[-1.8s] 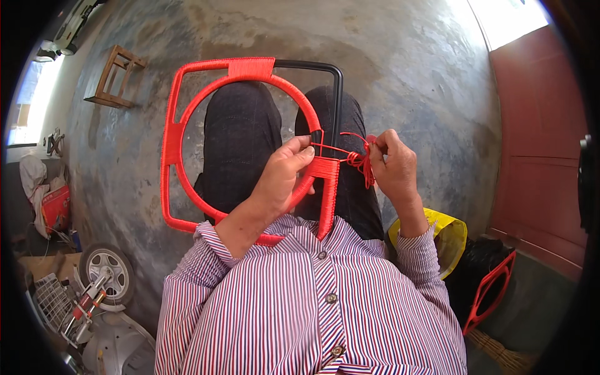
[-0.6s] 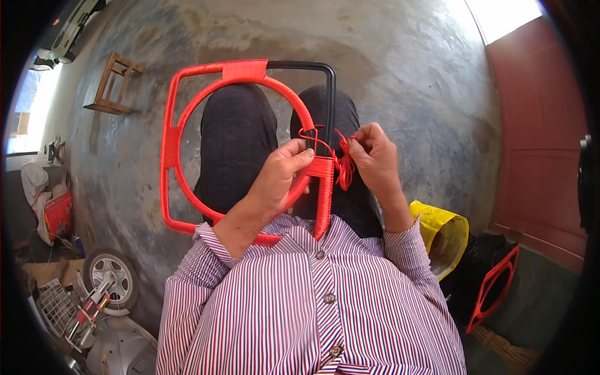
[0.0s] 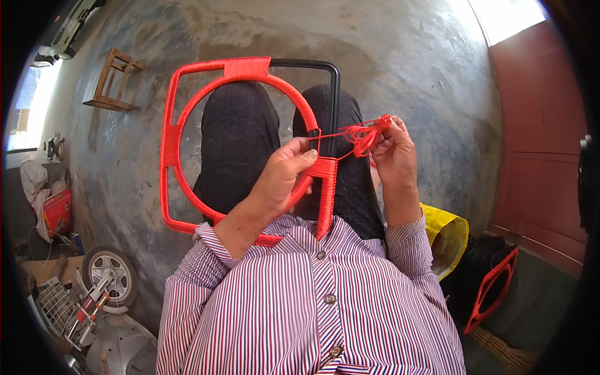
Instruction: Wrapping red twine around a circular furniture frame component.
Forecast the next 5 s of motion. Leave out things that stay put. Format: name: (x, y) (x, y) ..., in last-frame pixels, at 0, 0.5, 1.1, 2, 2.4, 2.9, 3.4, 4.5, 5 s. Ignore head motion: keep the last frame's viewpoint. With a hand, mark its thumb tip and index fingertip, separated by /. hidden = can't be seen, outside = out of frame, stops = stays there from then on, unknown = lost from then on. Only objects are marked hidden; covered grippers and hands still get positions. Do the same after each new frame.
bundle of red twine: (367, 135) (352, 150) (345, 138) (369, 145) (372, 145) (409, 140) (392, 136) (348, 137) (346, 138)
right hand: (392, 121)/(393, 120) (360, 130)/(364, 126) (348, 143)/(353, 131) (372, 137)/(367, 132) (371, 136)/(366, 134) (413, 126)/(406, 124) (396, 129)/(385, 119) (349, 144)/(344, 140) (348, 144)/(345, 143)

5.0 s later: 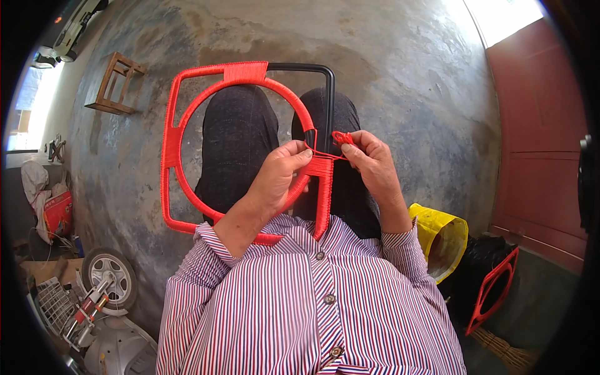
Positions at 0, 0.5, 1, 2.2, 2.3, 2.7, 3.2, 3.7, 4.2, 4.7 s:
bundle of red twine: (343, 140) (354, 138) (368, 141) (323, 145) (325, 142) (276, 140) (283, 138) (324, 153) (324, 151) (325, 146)
left hand: (310, 147)/(317, 148) (309, 149)/(316, 150) (310, 150)/(317, 149) (318, 156)/(317, 141) (324, 160)/(321, 142) (265, 134)/(272, 129) (285, 136)/(288, 132) (322, 162)/(319, 158) (317, 162)/(318, 157) (318, 155)/(320, 152)
right hand: (345, 145)/(342, 144) (354, 141)/(352, 145) (368, 134)/(364, 137) (326, 150)/(325, 140) (329, 144)/(329, 134) (349, 130)/(346, 122) (334, 140)/(337, 144) (338, 148)/(339, 148) (330, 167)/(333, 163) (333, 164)/(330, 158)

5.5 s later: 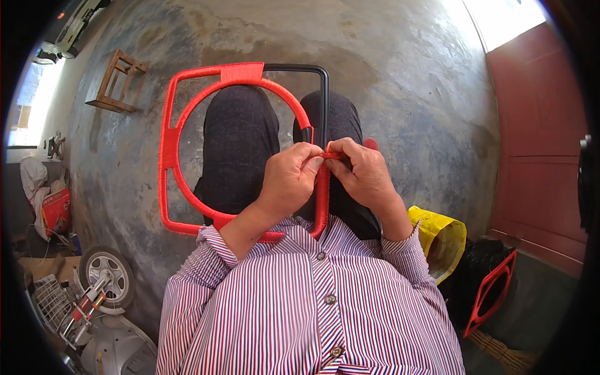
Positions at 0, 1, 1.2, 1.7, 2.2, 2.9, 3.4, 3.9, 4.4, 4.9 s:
bundle of red twine: (330, 155) (418, 150) (348, 172) (382, 182) (381, 192) (367, 130) (297, 137) (292, 135) (366, 158) (350, 171)
left hand: (318, 158)/(320, 154) (320, 158)/(321, 141) (316, 161)/(316, 144) (300, 165)/(312, 161) (295, 163)/(302, 163) (291, 144)/(297, 134) (300, 158)/(300, 147) (306, 162)/(313, 149) (302, 161)/(313, 148) (311, 161)/(309, 154)
right hand: (331, 161)/(334, 153) (420, 139)/(414, 130) (341, 160)/(335, 153) (364, 172)/(377, 182) (365, 182)/(375, 191) (360, 134)/(352, 118) (343, 152)/(344, 138) (327, 163)/(332, 158) (394, 153)/(386, 158) (338, 167)/(340, 162)

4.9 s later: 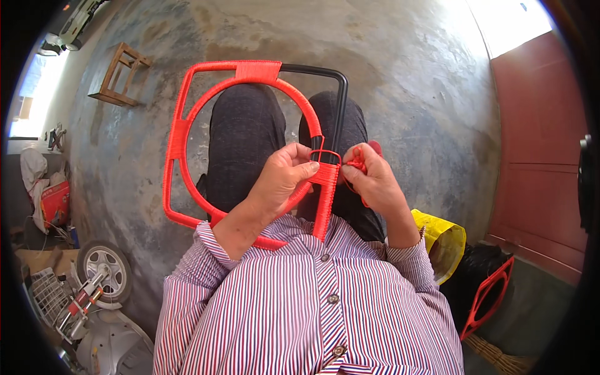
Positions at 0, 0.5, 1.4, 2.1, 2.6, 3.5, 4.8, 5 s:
bundle of red twine: (356, 172) (398, 161) (348, 169) (323, 159) (304, 152) (373, 154) (396, 159) (369, 153)
left hand: (319, 162)/(317, 154) (313, 157)/(313, 152) (319, 165)/(328, 158) (320, 164)/(323, 158) (298, 145)/(298, 146) (306, 144)/(318, 142) (311, 153)/(319, 152) (309, 152)/(317, 151)
right hand: (344, 169)/(347, 164) (384, 151)/(384, 148) (338, 182)/(334, 162) (319, 177)/(319, 160) (341, 151)/(340, 135) (373, 155)/(366, 149) (396, 160)/(395, 164) (363, 167)/(356, 162)

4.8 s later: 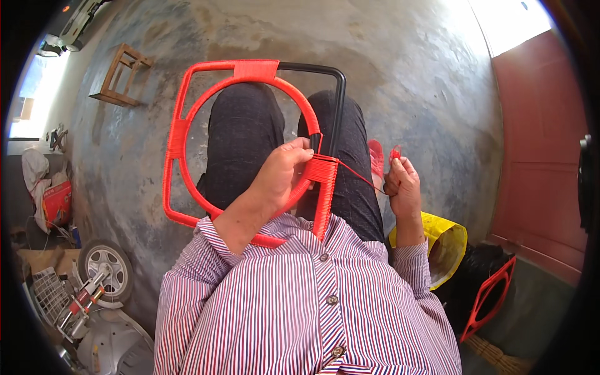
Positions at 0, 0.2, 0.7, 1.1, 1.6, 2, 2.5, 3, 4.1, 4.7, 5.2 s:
bundle of red twine: (396, 158) (369, 152) (361, 162) (357, 174) (376, 137) (323, 143) (306, 133) (317, 134) (322, 131) (367, 158) (400, 151)
left hand: (310, 152)/(317, 151) (308, 152)/(316, 150) (307, 155)/(315, 151) (309, 160)/(318, 153) (302, 146)/(314, 143) (302, 143)/(308, 139) (303, 152)/(305, 146) (310, 153)/(312, 149) (313, 154)/(325, 146) stops
right hand: (396, 160)/(395, 163) (362, 166)/(355, 161) (352, 168)/(352, 174) (345, 182)/(349, 188) (375, 148)/(370, 142) (329, 145)/(326, 117) (354, 145)/(362, 128) (338, 162)/(339, 152) (338, 162)/(340, 155) (389, 157)/(383, 159) (399, 149)/(400, 133)

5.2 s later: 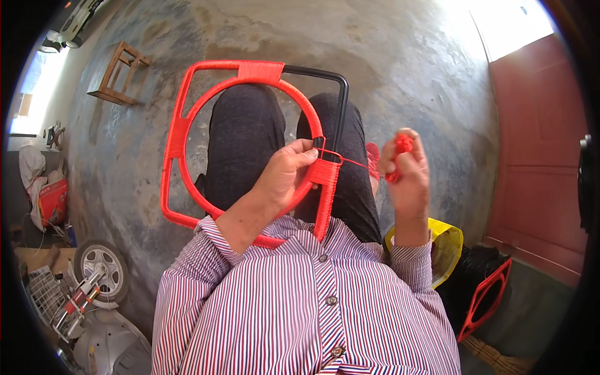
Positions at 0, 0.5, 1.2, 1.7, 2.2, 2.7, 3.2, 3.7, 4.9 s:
bundle of red twine: (399, 154) (369, 144) (382, 148) (400, 154) (430, 154) (351, 156) (403, 158) (380, 171) (350, 163)
left hand: (315, 151)/(324, 145) (320, 156)/(322, 150) (317, 153)/(319, 150) (313, 153)/(318, 151) (311, 151)/(318, 149) (310, 152)/(317, 153) (310, 155)/(316, 155) (307, 156)/(315, 150) (295, 139)/(301, 141)
right hand: (399, 152)/(400, 136) (353, 153)/(351, 150) (366, 150)/(363, 147) (402, 136)/(391, 138) (437, 137)/(425, 135) (337, 163)/(343, 168) (399, 143)/(395, 153) (378, 172)/(371, 172) (358, 165)/(362, 161)

